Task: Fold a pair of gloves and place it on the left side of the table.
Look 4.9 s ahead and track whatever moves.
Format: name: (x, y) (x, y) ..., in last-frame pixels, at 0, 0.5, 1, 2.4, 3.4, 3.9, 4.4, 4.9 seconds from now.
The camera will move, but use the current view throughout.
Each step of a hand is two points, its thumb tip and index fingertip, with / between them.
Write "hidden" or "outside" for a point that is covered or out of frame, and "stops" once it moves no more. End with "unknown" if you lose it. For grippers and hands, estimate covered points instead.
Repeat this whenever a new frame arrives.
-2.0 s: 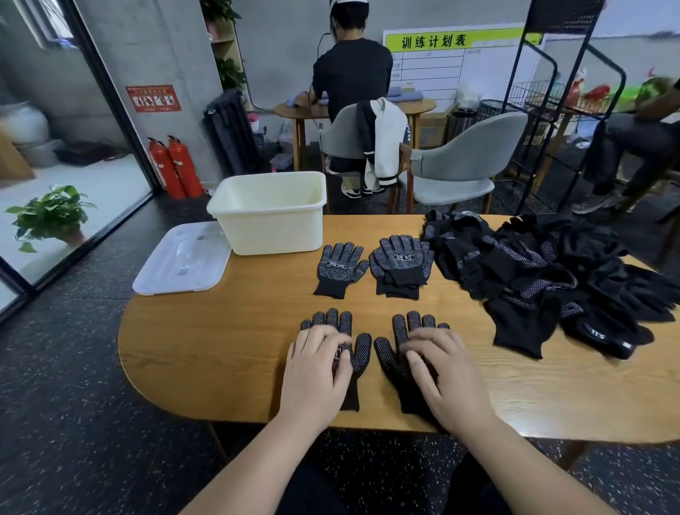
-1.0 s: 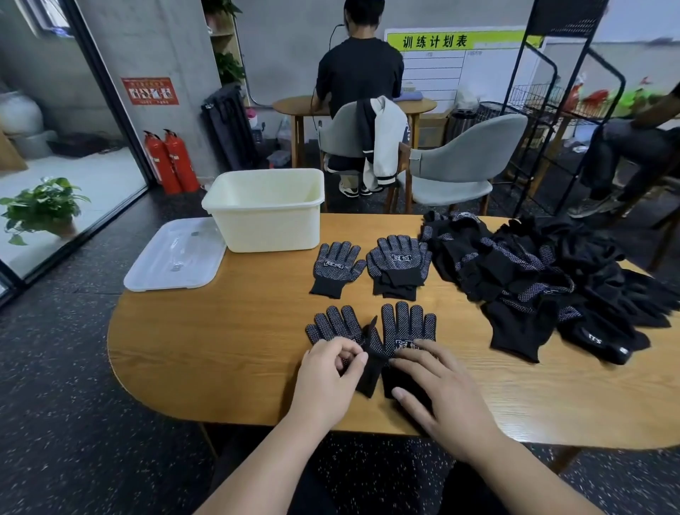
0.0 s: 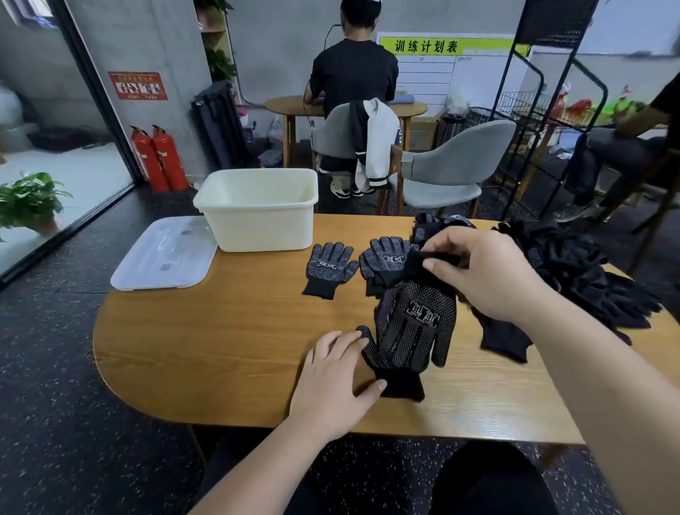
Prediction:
black dotted work glove: (419, 310) (399, 337) (399, 344) (378, 332) (389, 356) (390, 350) (389, 347) (391, 356)
black dotted work glove: (395, 377) (395, 377) (395, 377) (395, 377) (395, 377) (394, 348) (395, 345) (397, 351)
left hand: (384, 375)/(367, 334) (388, 378)/(368, 338) (389, 382)/(362, 323) (381, 369)/(364, 335) (383, 372)/(366, 333) (381, 376)/(380, 359) (379, 376)/(380, 369) (375, 373)/(371, 364)
right hand: (427, 263)/(425, 257) (405, 386)/(398, 375) (408, 392)/(404, 383) (369, 328)/(378, 303) (400, 372)/(397, 342) (405, 382)/(401, 374) (402, 385)/(404, 379) (405, 386)/(406, 369)

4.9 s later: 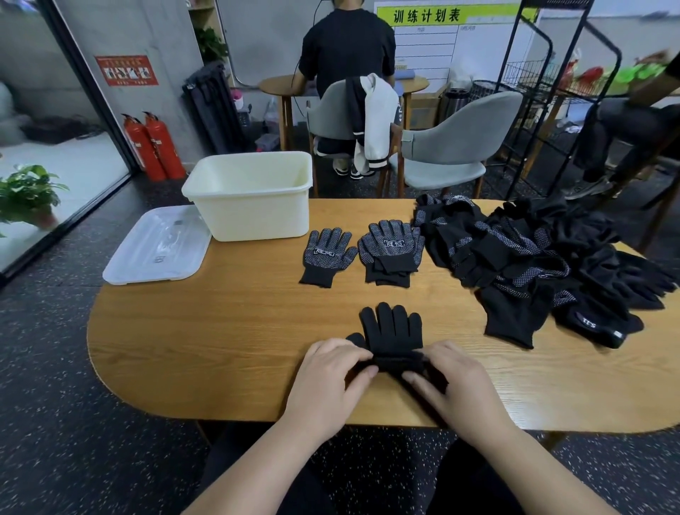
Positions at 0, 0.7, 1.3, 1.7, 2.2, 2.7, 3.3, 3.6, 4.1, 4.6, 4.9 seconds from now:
black dotted work glove: (390, 345) (392, 342) (388, 338) (369, 352) (282, 335) (179, 328) (134, 304) (142, 287) (132, 298) stops
black dotted work glove: (390, 348) (392, 344) (388, 340) (369, 354) (282, 338) (179, 331) (135, 305) (142, 288) (132, 299) stops
left hand: (374, 364)/(370, 354) (376, 336)/(375, 324) (394, 391)/(383, 338) (355, 359)/(352, 327) (275, 350)/(277, 330) (184, 348)/(179, 320) (171, 310)/(147, 288) (179, 292)/(158, 274) (174, 305)/(142, 288) (163, 308)/(126, 292) (164, 310)/(138, 296)
right hand: (405, 376)/(406, 359) (408, 340)/(416, 327) (398, 358)/(392, 321) (389, 360)/(381, 343) (304, 364)/(295, 340) (225, 350)/(227, 318) (204, 337)/(213, 307) (202, 336)/(211, 307) (202, 336)/(212, 307) (203, 335)/(212, 307) (225, 320)/(234, 296)

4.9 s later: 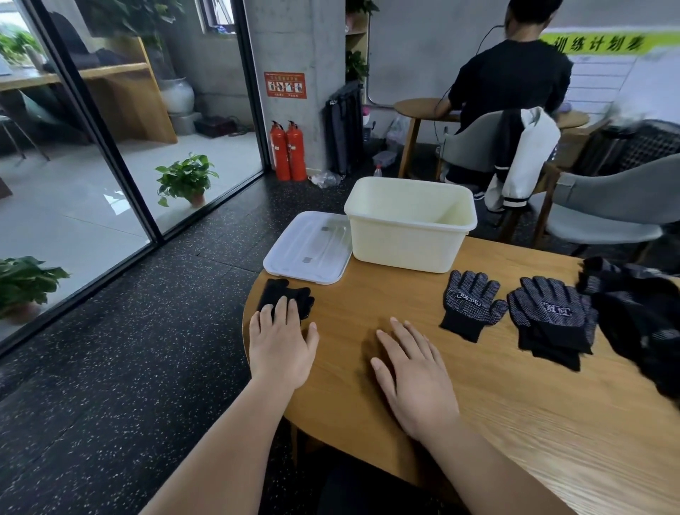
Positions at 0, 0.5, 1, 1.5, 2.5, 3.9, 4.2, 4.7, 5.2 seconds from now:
black dotted work glove: (471, 304) (471, 304) (466, 333) (470, 335) (476, 348) (485, 409) (505, 423) (505, 423) (506, 415)
black dotted work glove: (555, 313) (555, 313) (555, 313) (561, 317) (582, 392) (641, 471) outside stops
left hand: (312, 322)/(289, 299) (381, 347)/(372, 319) (488, 392)/(478, 362) (500, 391)/(488, 359) (497, 394)/(489, 368) (521, 416)/(497, 362) (503, 409)/(504, 394) (494, 447)/(488, 427) (495, 423)/(498, 420)
right hand: (376, 354)/(381, 328) (447, 367)/(459, 337) (510, 395)/(489, 365) (562, 369)/(565, 342) (561, 431)/(566, 439) (550, 421)/(564, 379) (606, 441)/(584, 420) (572, 486)/(564, 472) (569, 484)/(563, 463)

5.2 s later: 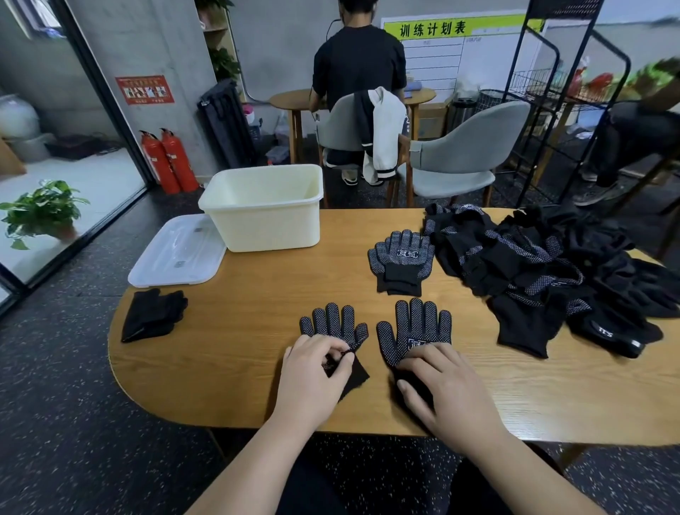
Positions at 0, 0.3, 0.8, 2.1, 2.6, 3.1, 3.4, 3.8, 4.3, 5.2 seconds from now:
black dotted work glove: (336, 342) (337, 347) (374, 346) (417, 331) (420, 342) (419, 342) (411, 342) (399, 342) (399, 353) (407, 352)
black dotted work glove: (414, 342) (414, 342) (414, 342) (414, 342) hidden hidden hidden hidden hidden (408, 354)
left hand: (349, 355)/(349, 352) (348, 355)/(347, 351) (348, 358)/(350, 348) (410, 384)/(386, 329) (402, 385)/(382, 321) (414, 381)/(389, 330) (411, 384)/(387, 329) (402, 375)/(381, 324) (392, 364)/(383, 329) (406, 384)/(400, 353)
right hand: (402, 381)/(401, 367) (368, 381)/(375, 362) (399, 337)/(402, 331) (437, 365)/(429, 347) (430, 406)/(416, 385) (428, 383)/(415, 369) (413, 346)/(416, 321) (389, 328)/(401, 303) (383, 349)/(394, 311) (420, 368)/(414, 352)

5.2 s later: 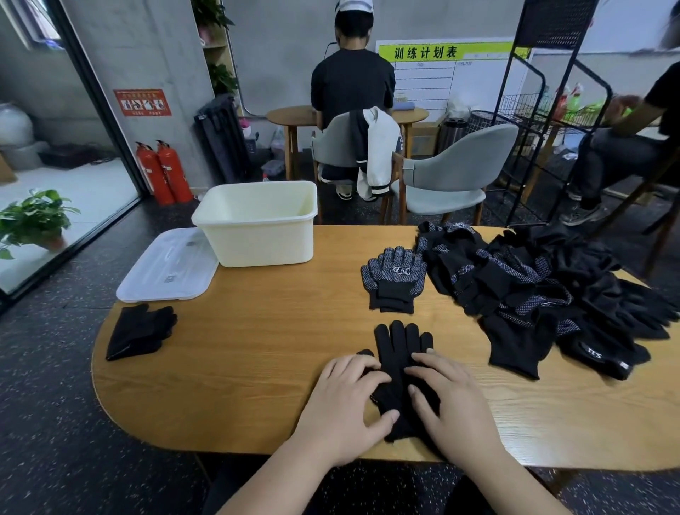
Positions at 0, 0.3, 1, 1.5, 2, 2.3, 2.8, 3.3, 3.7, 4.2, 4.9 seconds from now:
black dotted work glove: (399, 374) (397, 369) (392, 364) (391, 366) (399, 374) (397, 370) (396, 370) (399, 367) (373, 377) (318, 376) (243, 361)
black dotted work glove: (399, 378) (397, 373) (393, 369) (391, 369) (399, 376) (397, 372) (397, 372) (399, 369) (373, 380) (318, 379) (242, 364)
left hand: (398, 406)/(393, 373) (389, 401)/(390, 376) (375, 390)/(383, 372) (374, 390)/(382, 376) (379, 381)/(374, 340) (377, 379)/(379, 343) (361, 374)/(382, 358) (400, 398)/(399, 359) (351, 374)/(349, 351) (295, 362)/(288, 356) (224, 347)/(213, 333)
right hand: (412, 389)/(406, 372) (405, 401)/(403, 393) (396, 408)/(400, 397) (394, 413)/(401, 382) (417, 382)/(421, 378) (416, 368)/(423, 372) (428, 371)/(423, 350) (413, 373)/(408, 348) (397, 384)/(395, 377) (332, 381)/(336, 372) (256, 370)/(253, 363)

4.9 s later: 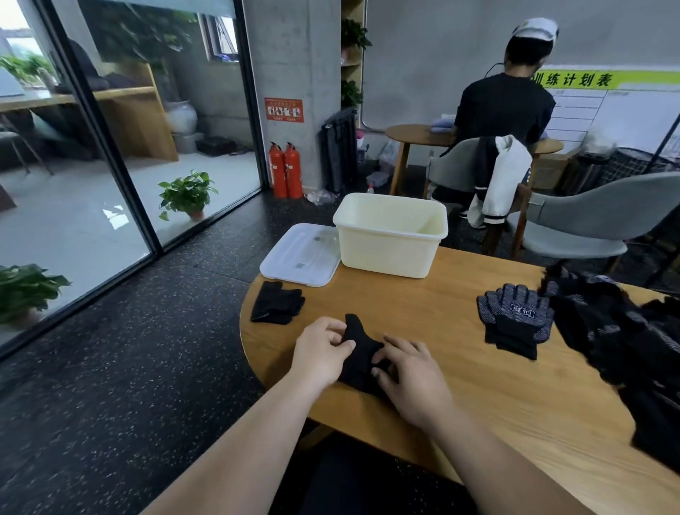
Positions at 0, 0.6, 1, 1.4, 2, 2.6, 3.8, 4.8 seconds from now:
black dotted work glove: (361, 356) (300, 302) (279, 300) stops
black dotted work glove: (361, 358) (300, 304) (279, 302) stops
black dotted work glove: (518, 317) (518, 317) (518, 317) (518, 317) (518, 317) (518, 317) (518, 317) (531, 341)
left hand: (351, 338)/(343, 324) (294, 286)/(283, 280) (263, 293)/(257, 286) (259, 291)/(256, 277) (262, 300)/(259, 282) (354, 330)/(346, 306) (513, 367)/(502, 338) (514, 375)/(507, 347)
right hand: (375, 368)/(372, 361) (311, 320)/(313, 301) (282, 320)/(286, 296) (276, 320)/(282, 294) (288, 312)/(287, 286) (384, 339)/(388, 310) (523, 353)/(526, 335) (537, 387)/(537, 369)

